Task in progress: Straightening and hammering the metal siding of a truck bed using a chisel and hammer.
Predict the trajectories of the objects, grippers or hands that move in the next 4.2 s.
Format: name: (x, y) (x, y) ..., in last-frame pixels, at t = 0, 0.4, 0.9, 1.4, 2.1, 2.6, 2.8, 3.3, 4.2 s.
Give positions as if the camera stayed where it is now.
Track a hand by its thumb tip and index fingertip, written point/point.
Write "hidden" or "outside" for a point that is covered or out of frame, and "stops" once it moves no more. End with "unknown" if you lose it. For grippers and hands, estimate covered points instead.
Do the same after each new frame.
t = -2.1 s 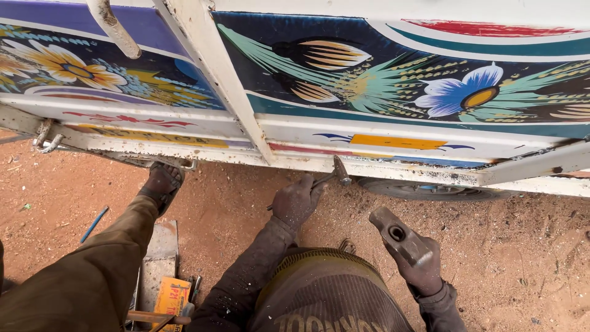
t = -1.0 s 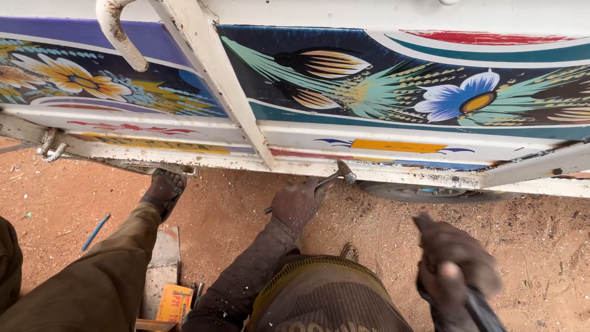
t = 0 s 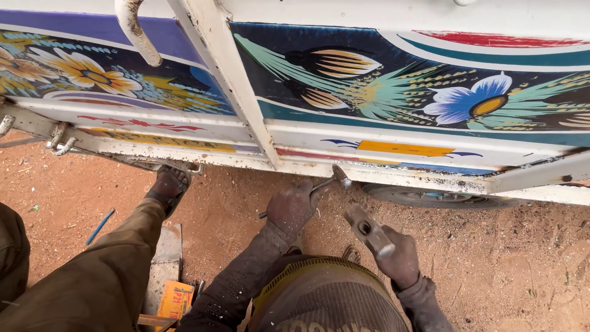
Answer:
heavy steel hammer: (369, 231) (442, 300) (497, 310) (417, 255) (443, 223) (367, 200) (422, 219) (381, 207) (468, 290)
chisel with thin metal handle: (336, 178) (330, 174) (331, 176) (328, 175) (328, 177) (329, 174) (340, 178) (337, 181) (354, 177)
left hand: (323, 190)/(305, 191) (320, 187)/(306, 185) (319, 189)/(304, 185) (317, 188)/(301, 189) (318, 189)/(300, 192) (320, 187)/(304, 187) (328, 191)/(311, 194) (329, 192)/(312, 193) (346, 188)/(331, 188)
right hand: (370, 235)/(372, 232) (387, 242)/(384, 242) (439, 249)/(447, 270) (397, 236)/(408, 244) (403, 228)/(411, 229) (366, 229)/(369, 229) (391, 237)/(400, 241) (370, 233)/(378, 241) (417, 243)/(409, 239)

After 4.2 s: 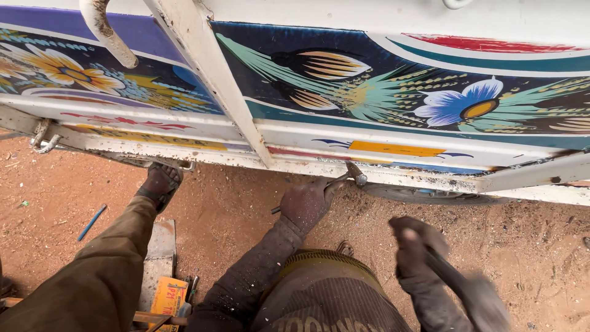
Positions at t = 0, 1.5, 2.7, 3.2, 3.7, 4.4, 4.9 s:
heavy steel hammer: (461, 288) (459, 266) (392, 277) (452, 283) (336, 190) (346, 194) (391, 231)
chisel with thin metal handle: (349, 175) (314, 169) (308, 169) stops
left hand: (341, 187)/(326, 186) (304, 182)/(289, 187) (298, 180)/(287, 183) (295, 182)/(281, 189) (296, 181)/(283, 187) (301, 182)/(289, 182) (300, 182)/(287, 186)
right hand: (411, 242)/(404, 238) (399, 233)/(412, 250) (363, 219)/(371, 229) (400, 221)/(408, 233) (347, 212)/(349, 206) (354, 218)/(356, 223) (381, 228)/(385, 230)

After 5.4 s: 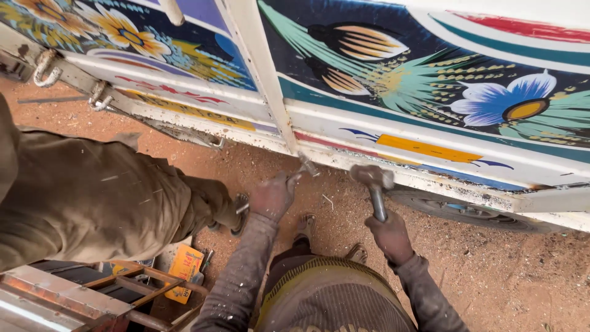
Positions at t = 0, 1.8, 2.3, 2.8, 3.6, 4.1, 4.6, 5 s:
heavy steel hammer: (373, 182) hidden outside (416, 247) (415, 259) (325, 239) outside (407, 300)
chisel with thin metal handle: (304, 167) (325, 171) (322, 170) (320, 178) (315, 178) (321, 171) (321, 173) (315, 175)
left hand: (257, 188)/(250, 199) (314, 180)/(309, 186) (311, 180)/(305, 182) (308, 185)/(299, 182) (303, 183)/(292, 180) (309, 181)/(299, 177) (309, 179)/(303, 177) (302, 185)/(294, 186)

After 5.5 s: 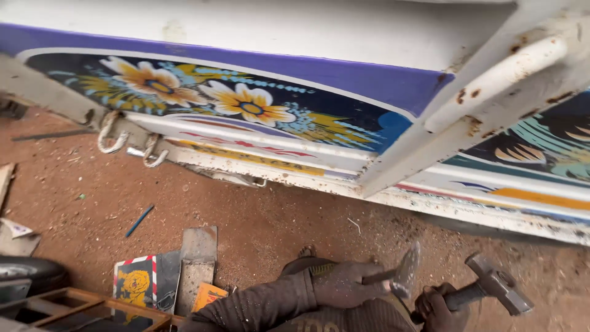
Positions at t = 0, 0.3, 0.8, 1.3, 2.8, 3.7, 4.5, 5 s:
heavy steel hammer: (496, 325) (484, 308) (467, 284) (449, 287) (434, 260) (427, 260) (441, 247) outside
chisel with thin metal handle: (396, 273) (421, 279) (434, 287) (417, 271) (390, 219) (386, 215) (374, 219) (381, 217)
left hand: (390, 291)/(383, 290) (394, 294)/(386, 289) (412, 307)/(401, 307) (401, 295)/(389, 300) (372, 232)/(359, 236) (366, 228)/(353, 231) (356, 229)/(345, 232) (361, 226)/(345, 226)

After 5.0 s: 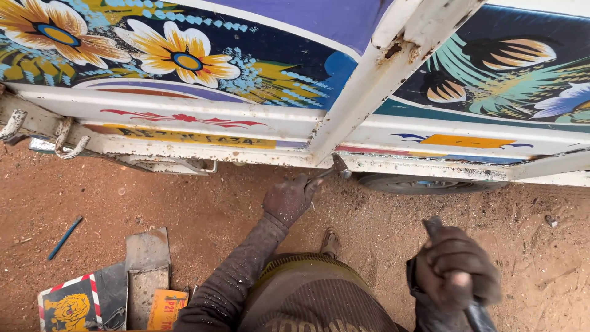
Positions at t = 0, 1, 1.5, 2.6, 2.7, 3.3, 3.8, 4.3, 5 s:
heavy steel hammer: (475, 314) (449, 302) (495, 298) (356, 172) (381, 155) (399, 201) (542, 228) (355, 177) (477, 247)
chisel with thin metal handle: (336, 169) (332, 162) (326, 160) (321, 161) (323, 158) (318, 158) stops
right hand: (444, 259)/(440, 265) (402, 239)/(400, 247) (433, 229)/(436, 241) (356, 200)/(363, 204) (361, 197)/(367, 201) (371, 181)/(378, 184) (482, 202)/(481, 212) (347, 208)/(355, 214) (435, 207)/(428, 210)

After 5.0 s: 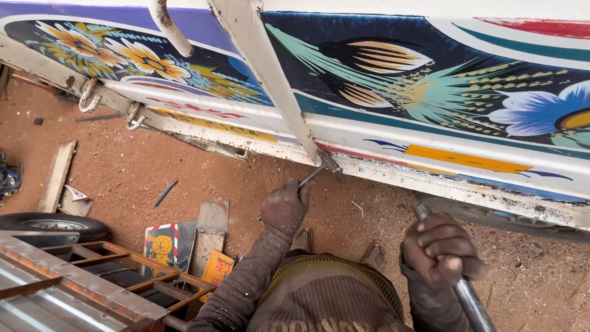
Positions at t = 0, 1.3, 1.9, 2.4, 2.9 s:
heavy steel hammer: (470, 302) (430, 283) (441, 283) (418, 297) (429, 283)
right hand: (430, 243)/(425, 244) (373, 217)/(371, 228) (393, 219)/(386, 221) (364, 227)/(366, 236) (374, 219)/(377, 228)

